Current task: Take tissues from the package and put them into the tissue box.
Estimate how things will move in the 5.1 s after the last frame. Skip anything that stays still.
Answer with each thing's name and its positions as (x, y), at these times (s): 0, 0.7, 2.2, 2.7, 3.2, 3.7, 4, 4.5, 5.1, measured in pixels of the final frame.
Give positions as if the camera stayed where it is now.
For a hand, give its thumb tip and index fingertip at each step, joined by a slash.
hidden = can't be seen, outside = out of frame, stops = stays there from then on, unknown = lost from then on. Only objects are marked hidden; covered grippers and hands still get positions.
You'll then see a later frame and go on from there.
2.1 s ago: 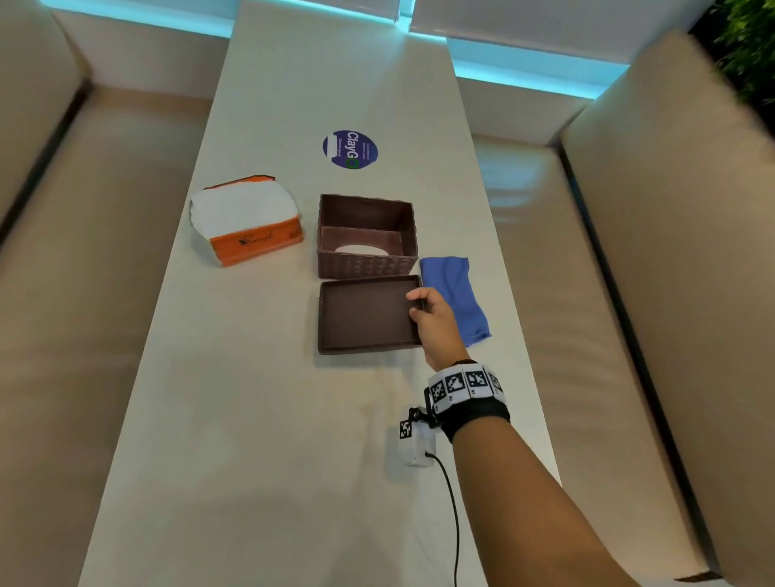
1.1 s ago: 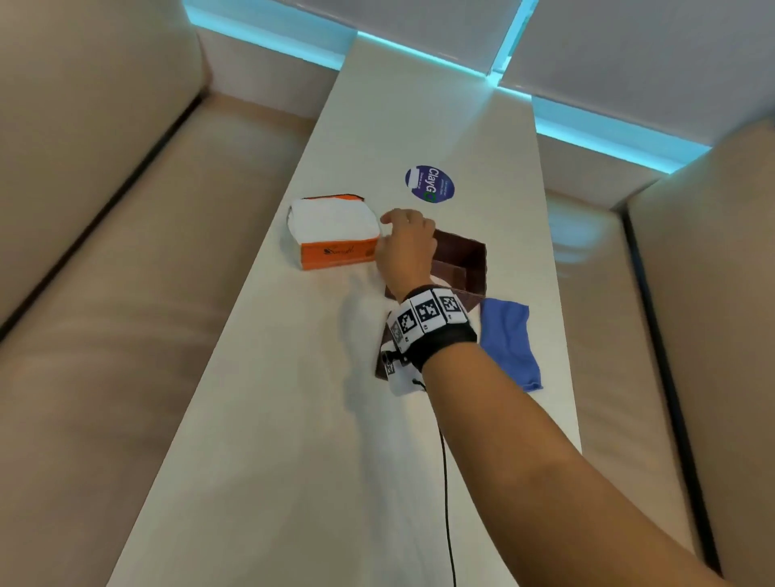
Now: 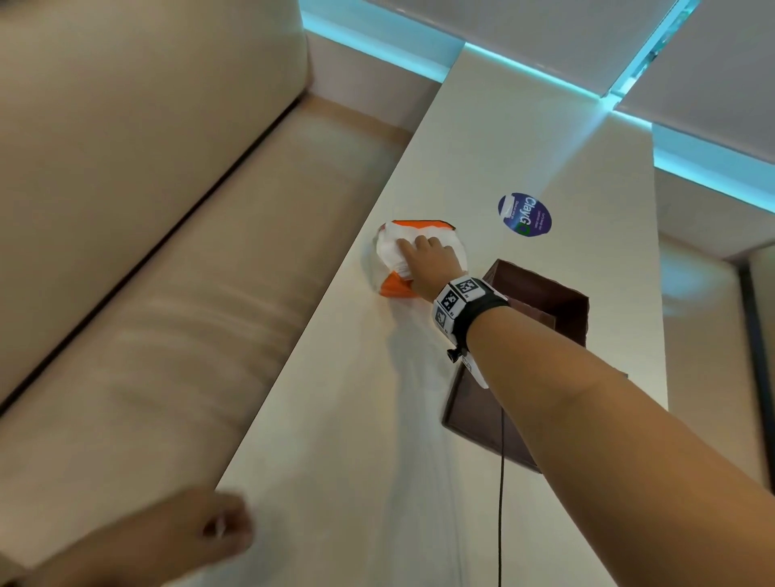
white tissue stack: hidden (425, 252) (508, 267) (544, 291) (547, 276) (546, 286) (552, 306) (573, 267) (541, 301)

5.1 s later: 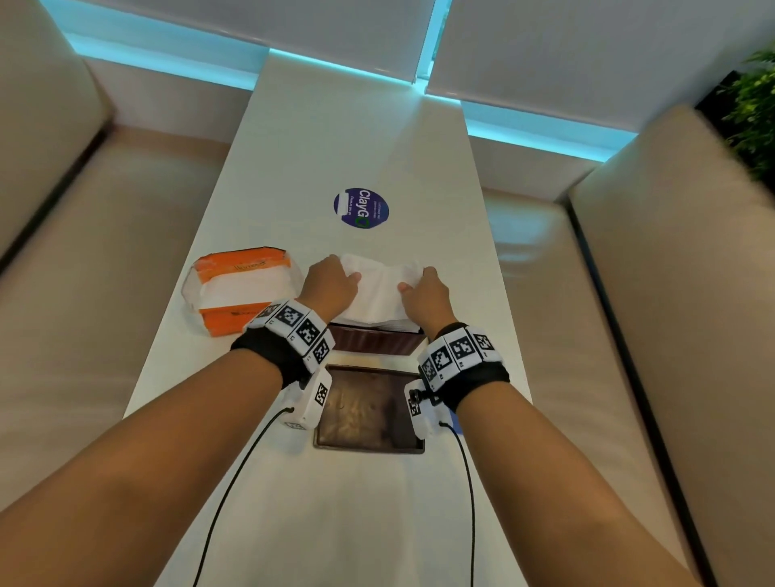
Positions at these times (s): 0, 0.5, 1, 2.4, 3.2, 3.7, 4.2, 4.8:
orange tissue package: (241, 290) (241, 290) (241, 290) (241, 290) (225, 302) (211, 312) (216, 316) (227, 333)
white tissue stack: (246, 288) (246, 288) (246, 288) (246, 288) (251, 300) (254, 307) (239, 273) (284, 233)

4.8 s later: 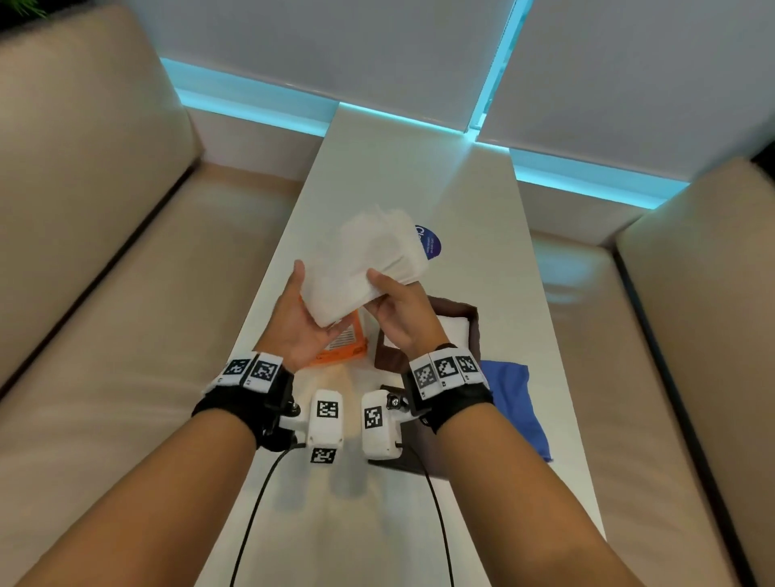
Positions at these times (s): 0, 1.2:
white tissue stack: (363, 263) (423, 305)
left hand: (308, 261)/(328, 272) (360, 271)/(406, 268)
right hand: (367, 279)/(367, 253) (419, 335)/(437, 294)

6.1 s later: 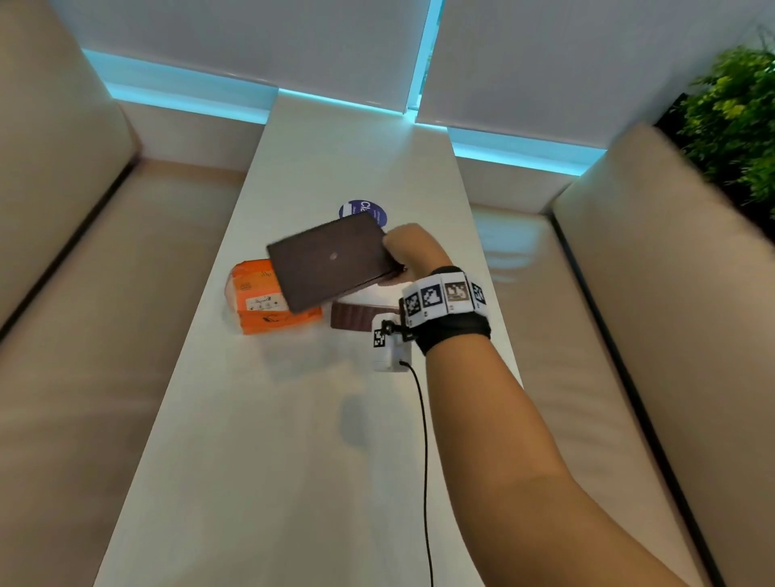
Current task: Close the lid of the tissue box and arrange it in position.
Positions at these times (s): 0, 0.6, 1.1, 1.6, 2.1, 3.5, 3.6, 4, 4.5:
flat brown tissue box lid: hidden hidden (378, 278) (384, 275) (379, 278) (374, 287) (376, 289) (377, 297) hidden
brown woven tissue box: (363, 312) (363, 312) (363, 312) (363, 312) (363, 312) (374, 304) (375, 305) (379, 281) (374, 302)

